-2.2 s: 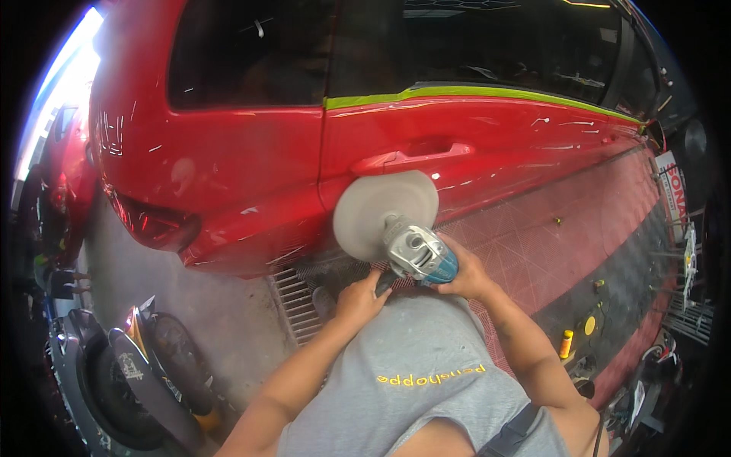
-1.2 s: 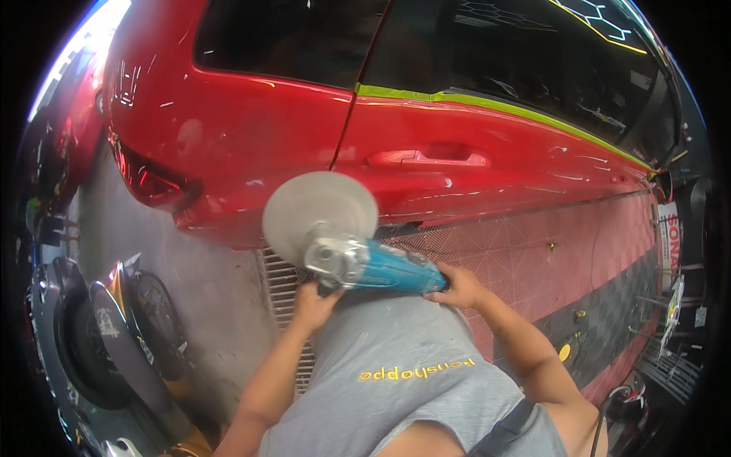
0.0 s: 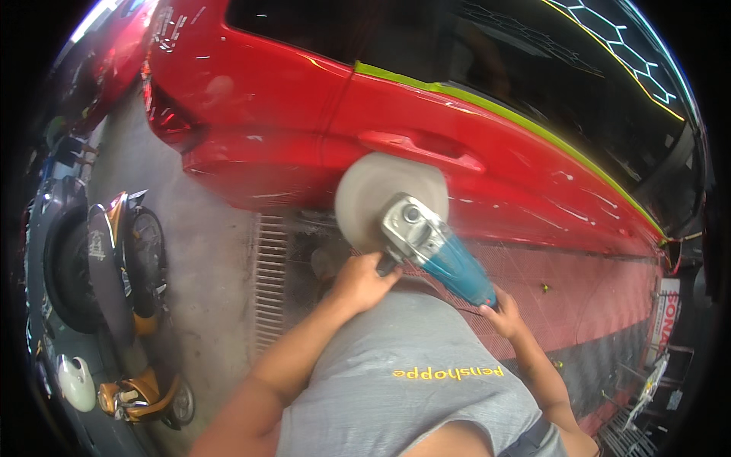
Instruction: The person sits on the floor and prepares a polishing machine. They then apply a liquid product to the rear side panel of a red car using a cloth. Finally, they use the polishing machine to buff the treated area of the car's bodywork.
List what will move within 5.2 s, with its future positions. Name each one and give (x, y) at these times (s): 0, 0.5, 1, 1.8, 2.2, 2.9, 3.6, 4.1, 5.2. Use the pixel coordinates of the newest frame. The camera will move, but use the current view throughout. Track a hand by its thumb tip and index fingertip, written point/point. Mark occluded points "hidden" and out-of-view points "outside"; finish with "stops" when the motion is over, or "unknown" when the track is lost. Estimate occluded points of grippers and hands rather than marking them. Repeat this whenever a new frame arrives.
teal rotary polisher with white pad: (418, 234) (339, 228) (333, 228) (354, 229) (345, 229) (346, 213) (275, 209) (360, 221) (213, 198)
left hand: (399, 268)/(384, 264) (327, 254)/(314, 251) (327, 254)/(319, 248) (337, 259)/(325, 256) (333, 262)/(321, 259) (334, 242)/(322, 240) (280, 239)/(275, 239) (340, 254)/(330, 249) (222, 228)/(223, 227)
right hand: (478, 309)/(479, 287) (421, 280)/(425, 269) (418, 276)/(433, 262) (425, 295)/(432, 277) (431, 296)/(438, 281) (438, 264)/(441, 238) (390, 259)/(397, 222) (429, 281)/(431, 259) (258, 266)/(285, 238)

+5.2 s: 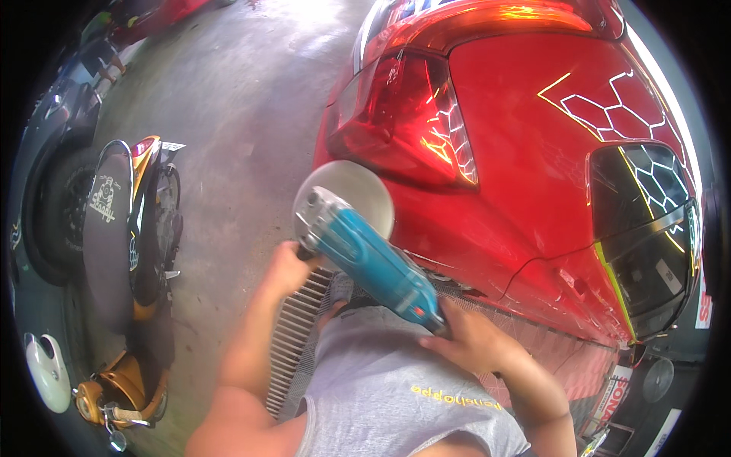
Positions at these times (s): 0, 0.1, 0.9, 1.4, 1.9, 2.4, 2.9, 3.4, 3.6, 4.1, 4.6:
teal rotary polisher with white pad: (337, 228) (368, 241) (309, 214) (378, 252) (311, 226) (353, 237) (301, 204) (389, 250) (431, 264) (442, 267) (365, 254)
left hand: (323, 259)/(316, 254) (356, 275)/(347, 264) (289, 235)/(285, 237) (358, 282)/(348, 275) (295, 246)/(289, 246) (337, 266)/(327, 260) (280, 221)/(277, 223) (369, 280)/(360, 271) (413, 293)/(404, 282) (421, 296)/(415, 287) (360, 283)/(350, 274)
right hand: (425, 343)/(444, 316) (459, 365)/(474, 335) (384, 318)/(398, 294) (462, 359)/(477, 329) (390, 314)/(402, 284) (443, 362)/(461, 328) (365, 319)/(380, 289) (477, 382)/(489, 345) (507, 376)/(517, 348) (503, 374)/(512, 352) (443, 332)/(454, 315)

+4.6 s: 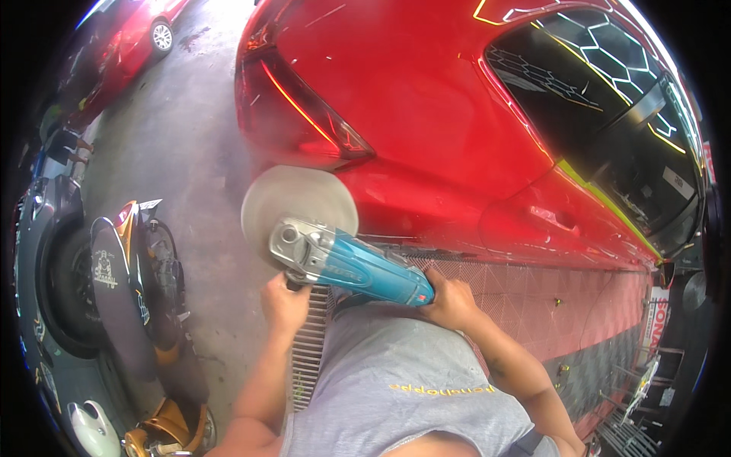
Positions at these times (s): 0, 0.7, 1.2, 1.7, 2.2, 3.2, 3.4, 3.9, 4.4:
teal rotary polisher with white pad: (315, 251) (384, 274) (382, 263) (372, 247) (369, 238) (449, 270) (499, 271) (449, 266) (496, 275)
left hand: (318, 281)/(308, 275) (367, 300)/(363, 287) (373, 286)/(371, 276) (359, 277)/(354, 270) (363, 272)/(352, 263) (443, 300)/(427, 296) (492, 300)/(478, 288) (436, 300)/(419, 293) (492, 300)/(478, 293)
right hand: (423, 306)/(432, 285) (437, 323)/(443, 305) (450, 314)/(458, 301) (439, 303)/(446, 290) (436, 298)/(444, 285) (484, 334)/(490, 325) (506, 338)/(511, 329) (471, 332)/(474, 323) (494, 330)/(497, 318)

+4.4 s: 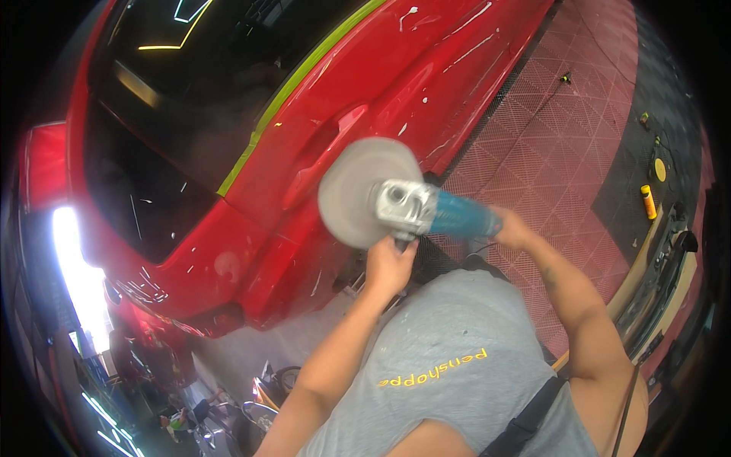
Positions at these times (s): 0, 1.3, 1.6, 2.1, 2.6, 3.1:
teal rotary polisher with white pad: (411, 207) (424, 198) (423, 191) (406, 283) (464, 337) (449, 371)
left hand: (415, 242)/(400, 250) (451, 236)/(441, 235) (448, 224)/(438, 227) (443, 298)/(443, 311) (495, 356)/(482, 351) (479, 390)/(463, 395)
right hand: (486, 232)/(481, 216) (538, 172)/(528, 158) (516, 163)/(509, 159) (487, 204)/(483, 200) (484, 274)/(490, 298) (484, 373)/(481, 356)

